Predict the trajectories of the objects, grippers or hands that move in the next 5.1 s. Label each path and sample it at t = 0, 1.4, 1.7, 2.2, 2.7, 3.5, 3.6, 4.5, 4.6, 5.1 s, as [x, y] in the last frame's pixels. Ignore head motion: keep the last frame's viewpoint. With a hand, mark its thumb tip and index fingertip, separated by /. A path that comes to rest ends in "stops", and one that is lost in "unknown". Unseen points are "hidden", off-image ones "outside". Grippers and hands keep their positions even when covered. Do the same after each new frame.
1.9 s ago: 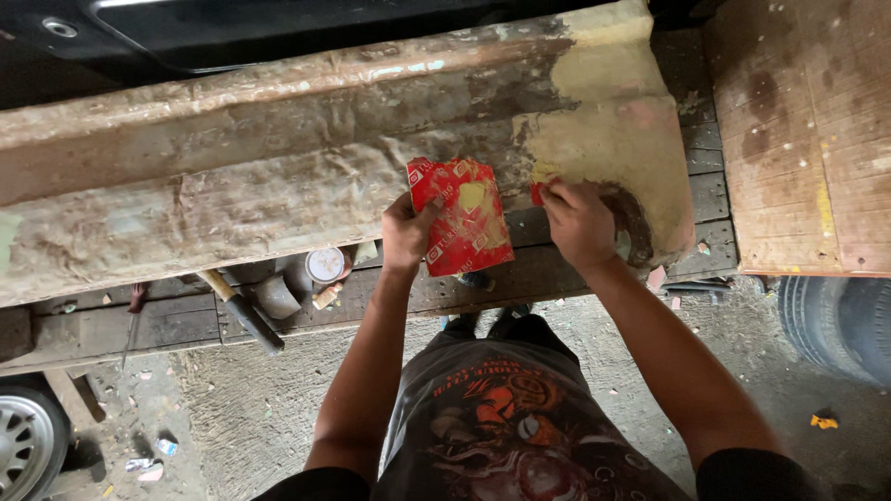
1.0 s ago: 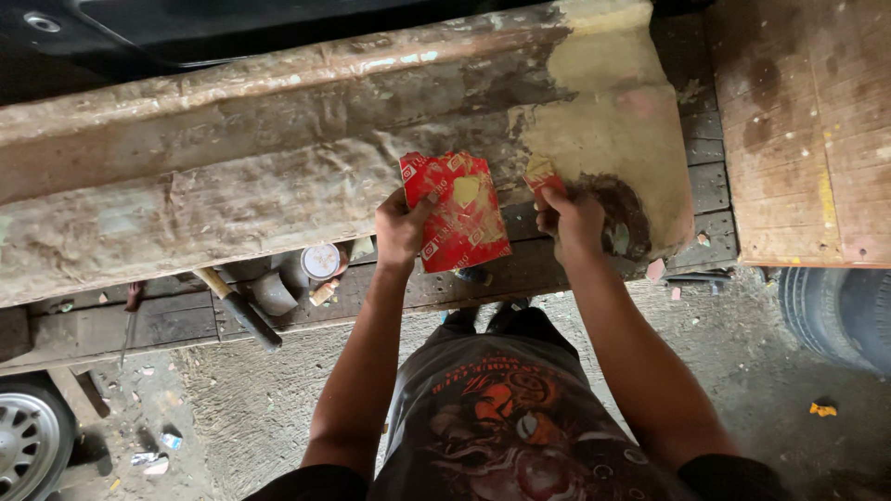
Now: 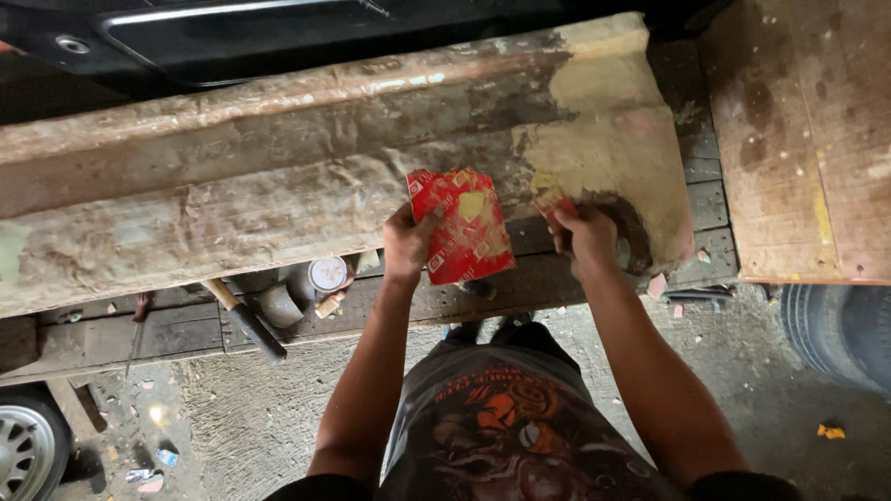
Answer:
large red putty mixing board: [461, 225] [465, 224] [482, 225] [494, 228] [494, 228] [467, 215] stops
small red putty spreader: [555, 207] [576, 190] [554, 193] [551, 193] [544, 200] [587, 186] [584, 186] [548, 211] [557, 197] [534, 201]
left hand: [438, 209]/[438, 207] [440, 208]/[443, 205] [456, 206]/[463, 203] [469, 212]/[473, 210] [470, 212]/[473, 209] [438, 201]/[442, 206] [433, 201]/[437, 204] stops
right hand: [556, 208]/[554, 209] [575, 188]/[576, 182] [567, 192]/[564, 193] [564, 188]/[564, 184] [555, 195]/[554, 190] [598, 185]/[594, 182] [596, 184]/[594, 179] [558, 222]/[553, 206] [566, 210]/[562, 193] [548, 212]/[537, 198]

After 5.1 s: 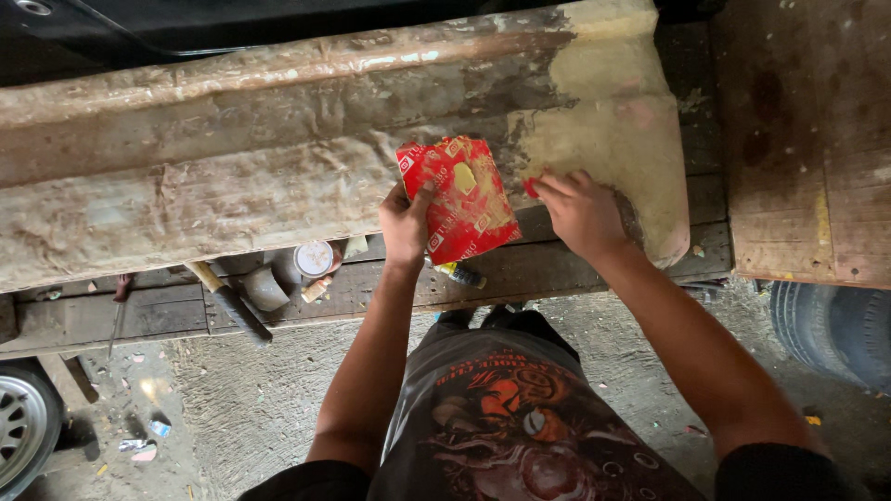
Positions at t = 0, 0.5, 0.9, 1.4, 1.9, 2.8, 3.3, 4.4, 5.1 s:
large red putty mixing board: [458, 198] [455, 200] [459, 197] [461, 193] [453, 194] [438, 200] stops
small red putty spreader: [533, 188] [546, 183] [540, 201] [583, 175] [544, 178] [524, 183] [519, 198] [532, 176] [555, 172]
left hand: [428, 183]/[431, 186] [426, 185]/[429, 187] [427, 183]/[431, 185] [432, 181]/[433, 181] [424, 184]/[426, 184] [408, 187]/[412, 184] [412, 188]/[415, 185] stops
right hand: [546, 200]/[536, 185] [561, 194]/[553, 178] [561, 216]/[544, 198] [594, 178]/[593, 175] [551, 176]/[554, 181] [536, 190]/[534, 176] [535, 213]/[522, 198] [540, 173]/[544, 178] [566, 170]/[571, 175]

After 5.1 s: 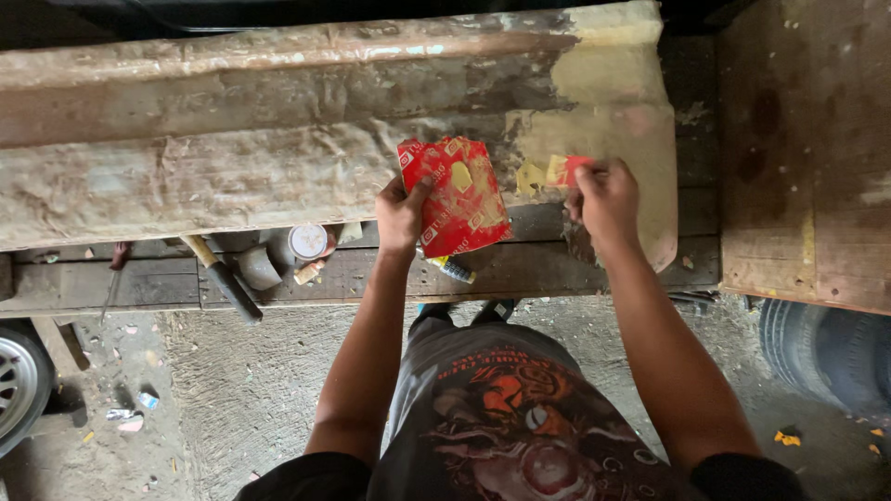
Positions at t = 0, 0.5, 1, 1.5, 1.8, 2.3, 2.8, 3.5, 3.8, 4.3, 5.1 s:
small red putty spreader: [569, 171] [563, 193] [552, 161] [535, 194] [550, 193] [531, 202] [532, 180] [530, 184] [533, 205] [548, 172] [589, 173]
right hand: [581, 170]/[585, 175] [573, 188]/[576, 192] [562, 168]/[568, 161] [548, 208]/[541, 195] [565, 201]/[556, 190] [546, 217]/[539, 203] [548, 192]/[543, 177] [547, 200]/[543, 184] [551, 216]/[542, 203] [560, 174]/[559, 180] [596, 173]/[595, 178]

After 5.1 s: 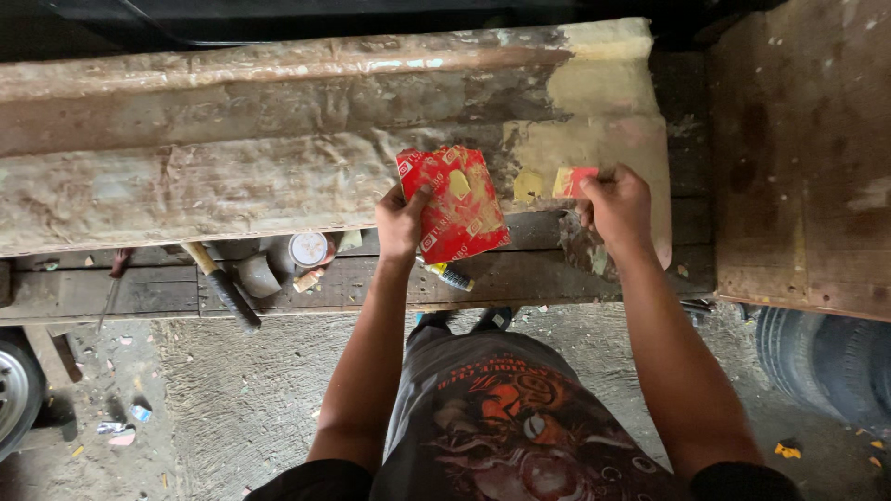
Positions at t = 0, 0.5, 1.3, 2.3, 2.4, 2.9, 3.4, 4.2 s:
large red putty mixing board: [452, 203] [452, 204] [449, 207] [453, 207] [455, 207] [453, 207] [452, 208] [496, 221]
small red putty spreader: [576, 182] [537, 184] [535, 215] [555, 191] [566, 190] [542, 182] [535, 214] [554, 197]
left hand: [425, 188]/[428, 185] [426, 188]/[427, 185] [423, 190]/[425, 188] [427, 192]/[429, 191] [428, 192]/[429, 189] [426, 193]/[428, 188] [424, 193]/[428, 190] [475, 194]/[476, 200]
right hand: [583, 182]/[583, 187] [548, 192]/[543, 181] [547, 222]/[540, 216] [563, 188]/[573, 195] [570, 188]/[577, 193] [549, 192]/[551, 179] [544, 223]/[546, 214] [570, 193]/[572, 187]

